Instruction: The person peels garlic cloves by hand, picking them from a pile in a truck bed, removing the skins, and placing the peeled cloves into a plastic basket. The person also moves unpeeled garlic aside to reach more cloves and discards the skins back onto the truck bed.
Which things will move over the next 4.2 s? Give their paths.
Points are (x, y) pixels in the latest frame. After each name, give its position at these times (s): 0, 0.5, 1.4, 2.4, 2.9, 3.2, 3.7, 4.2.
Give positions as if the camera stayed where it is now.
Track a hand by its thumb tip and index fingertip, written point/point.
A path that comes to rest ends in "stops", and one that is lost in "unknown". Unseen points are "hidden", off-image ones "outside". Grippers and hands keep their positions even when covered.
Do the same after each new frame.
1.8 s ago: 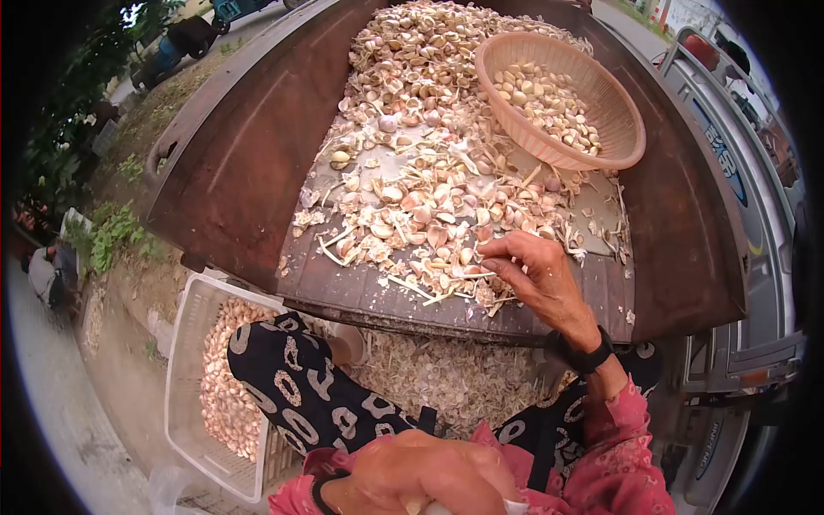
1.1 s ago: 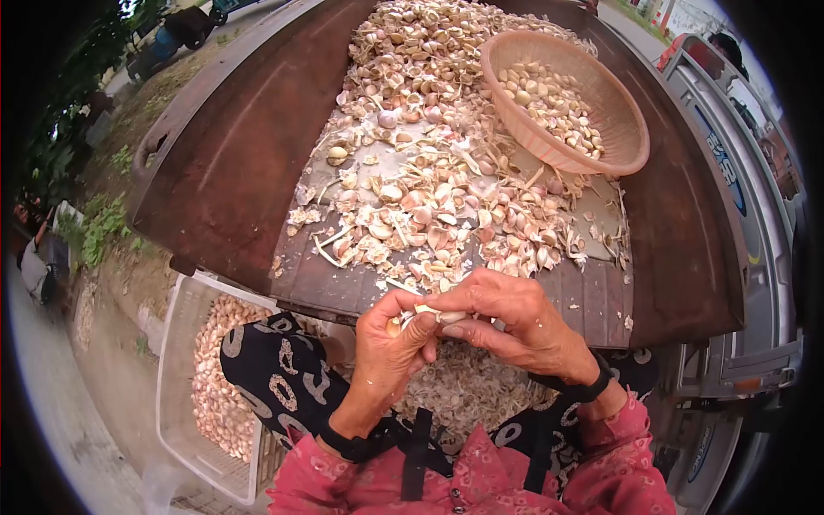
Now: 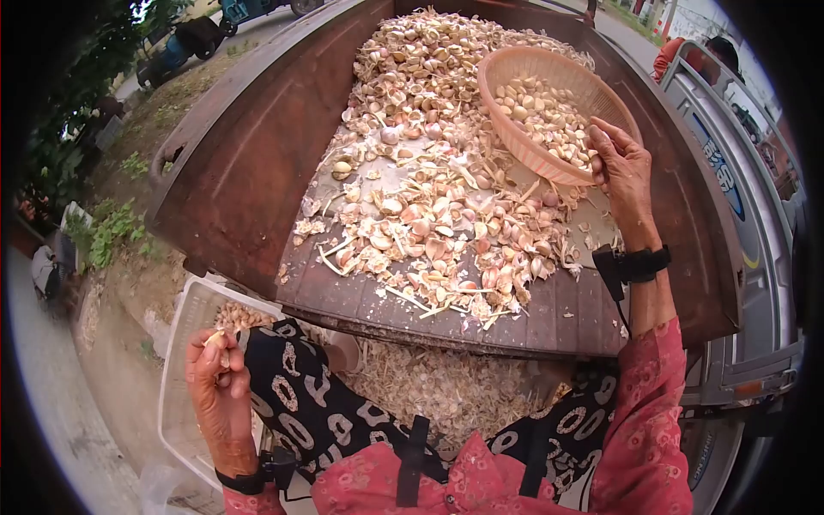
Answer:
white garlic clove: (595, 157) (472, 244) hidden hidden (395, 331) (385, 364) hidden hidden
garlic clove with loose skin: hidden hidden hidden hidden (444, 288) (431, 346) (417, 330) (407, 318)
left hand: (213, 344)/(217, 339) (299, 323)/(326, 309) (363, 467)/(388, 442) outside (440, 321)/(421, 295) (433, 361)/(415, 330) outside (389, 311)/(409, 310)
right hand: (594, 130)/(591, 122) (484, 218)/(449, 229) (420, 229)/(425, 220) (440, 237)/(442, 221) (450, 299)/(443, 272) (457, 368)/(454, 333) outside (425, 356)/(417, 328)

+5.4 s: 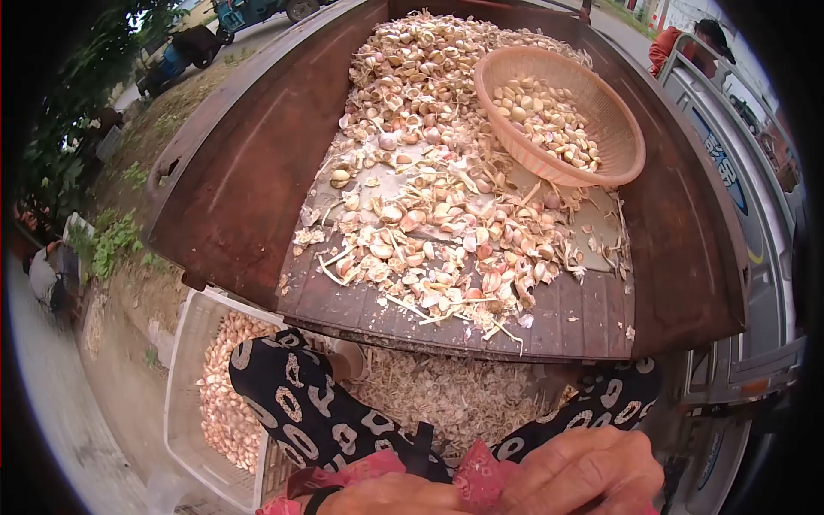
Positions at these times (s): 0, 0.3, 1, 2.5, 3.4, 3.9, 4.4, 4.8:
white garlic clove: hidden hidden hidden hidden hidden (354, 358) outside (308, 511)
left hand: outside outside (356, 318)/(371, 300) outside (206, 376)/(183, 361) (330, 344)/(360, 328) outside/(336, 512) outside
right hand: outside outside (389, 273)/(385, 259) outside (412, 259)/(415, 259) (361, 365)/(346, 355) (417, 275)/(416, 263) (393, 254)/(392, 247)

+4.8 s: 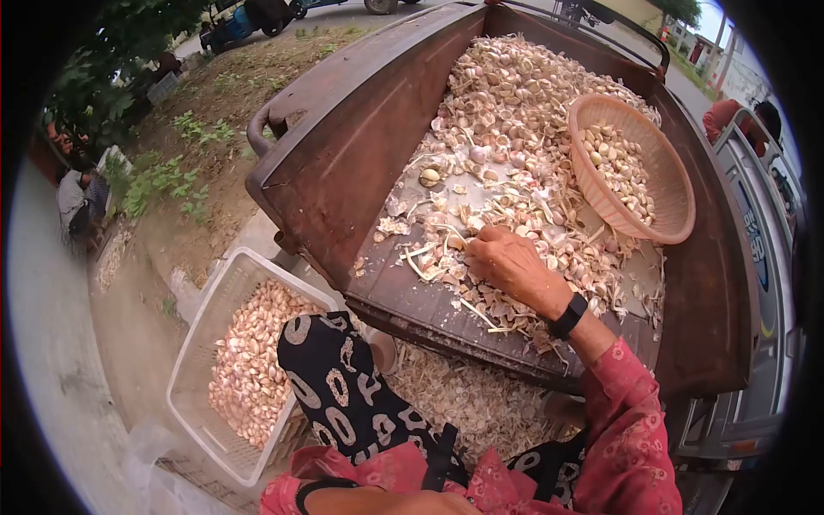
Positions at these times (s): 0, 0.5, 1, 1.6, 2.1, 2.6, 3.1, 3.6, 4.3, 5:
white garlic clove: (477, 487) (473, 461) hidden hidden (450, 324) (456, 327) (462, 330) (469, 333) (463, 310) (457, 290)
pinkish garlic clove: hidden hidden hidden hidden (502, 265) (500, 282) (497, 303) (494, 326) (449, 291) (471, 286)
papery garlic clove: hidden hidden hidden hidden hidden hidden hidden hidden (512, 409) (514, 434)
left hand: outside (446, 452)/(491, 434) (493, 349)/(498, 339) (462, 324)/(464, 318) (475, 315)/(477, 302) (561, 510)/(576, 486) (564, 514)/(568, 487) (490, 329)/(492, 329) (439, 280)/(451, 280) (458, 265)/(478, 270)
right hand: (480, 262)/(480, 256) (504, 268)/(501, 263) (509, 357)/(509, 339) (508, 237)/(501, 227) (506, 276)/(513, 264) outside/(591, 499) (570, 511)/(581, 499) (505, 346)/(505, 323) (528, 404)/(516, 380) (529, 410)/(516, 395)

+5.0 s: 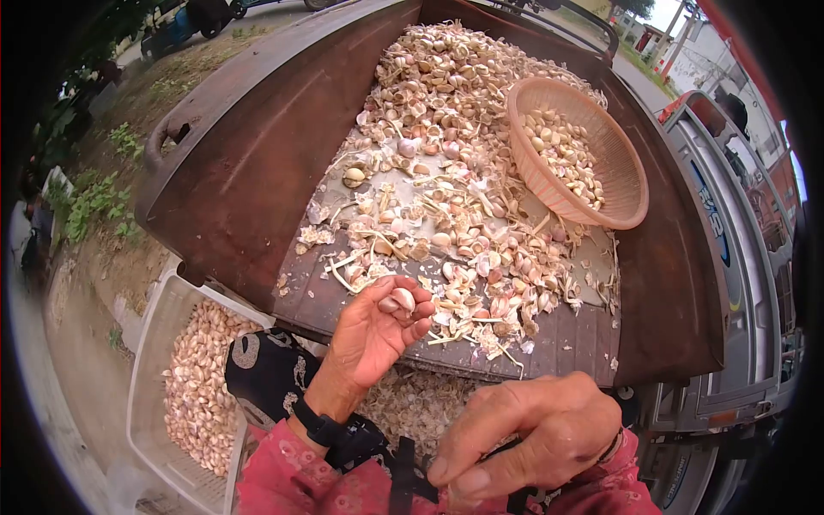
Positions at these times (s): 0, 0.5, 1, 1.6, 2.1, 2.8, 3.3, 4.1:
white garlic clove: (388, 305) (381, 313) (389, 328) (384, 322) hidden hidden hidden hidden
pinkish garlic clove: (403, 299) (397, 288) (408, 300) (403, 285) (347, 291) hidden hidden hidden
beige garlic clove: hidden hidden hidden hidden (411, 250) (276, 327) (175, 387) hidden
left hand: (386, 277)/(410, 280) (387, 267)/(401, 273) (395, 281)/(412, 286) (366, 267)/(405, 271) (376, 272)/(380, 268) outside (169, 398)/(169, 372) (422, 322)/(433, 317)
right hand: (478, 466)/(458, 454) (442, 244)/(441, 235) outside (421, 327)/(411, 295) (412, 255)/(409, 253) outside (390, 339)/(376, 305) (438, 341)/(428, 325)

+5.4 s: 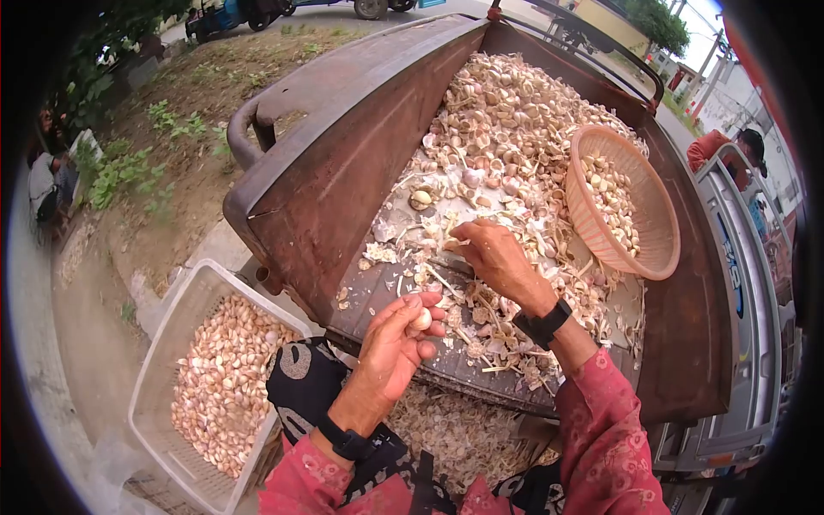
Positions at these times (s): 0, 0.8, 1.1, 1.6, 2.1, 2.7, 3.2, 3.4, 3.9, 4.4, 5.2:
round cream garlic clove: (421, 319) (427, 318) (414, 328) (386, 311) hidden hidden hidden hidden hidden hidden hidden
white garlic clove with stem: hidden hidden hidden hidden hidden outside (554, 378) (553, 366) (516, 349) stops
purple-tinged garlic clove: hidden hidden hidden hidden hidden hidden hidden hidden (482, 342) (474, 368) (451, 433)
left hand: (410, 296)/(437, 296) (423, 309)/(435, 295) (393, 288)/(433, 294) (387, 284)/(399, 279) (451, 290)/(436, 286) (442, 305)/(428, 289) (447, 297)/(429, 288) (442, 295)/(432, 287) (479, 336)/(480, 335) outside (433, 427)/(459, 419)
right hand: (461, 247)/(458, 238) outside (459, 324)/(442, 302) (447, 253)/(440, 241) outside outside (559, 385)/(541, 368) (563, 366)/(544, 349) (497, 351)/(492, 345) (472, 309)/(459, 296) (537, 347)/(511, 333)

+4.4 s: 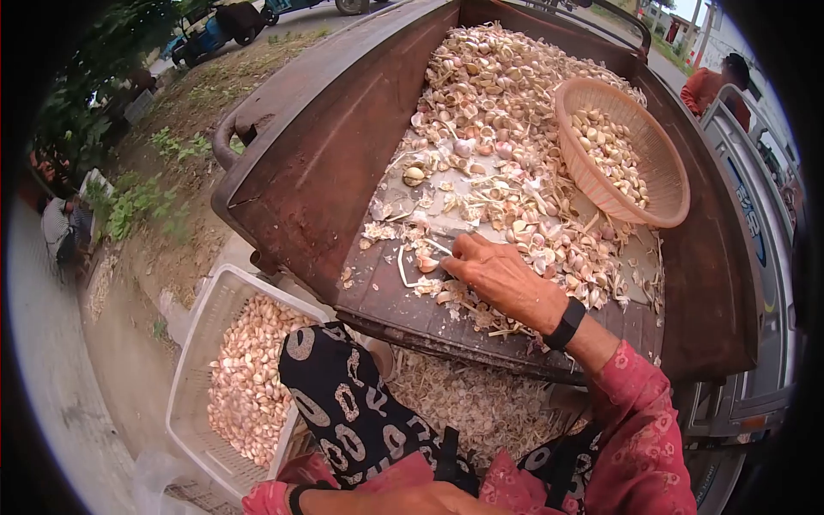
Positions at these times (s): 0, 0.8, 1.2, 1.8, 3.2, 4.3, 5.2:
white garlic clove with stem: (506, 304) (502, 300) (521, 348) (555, 454) hidden hidden hidden
purple-tinged garlic clove: (456, 325) (416, 384) (429, 333) (415, 338) hidden hidden hidden
left hand: outside (396, 377)/(425, 370) (416, 326)/(423, 317) (407, 328)/(410, 323) outside (287, 382)/(283, 360) (475, 267)/(482, 265)
right hand: (470, 274)/(455, 262) (517, 297)/(491, 286) outside (582, 431)/(542, 426) outside (455, 301)/(448, 294) (529, 252)/(527, 245)

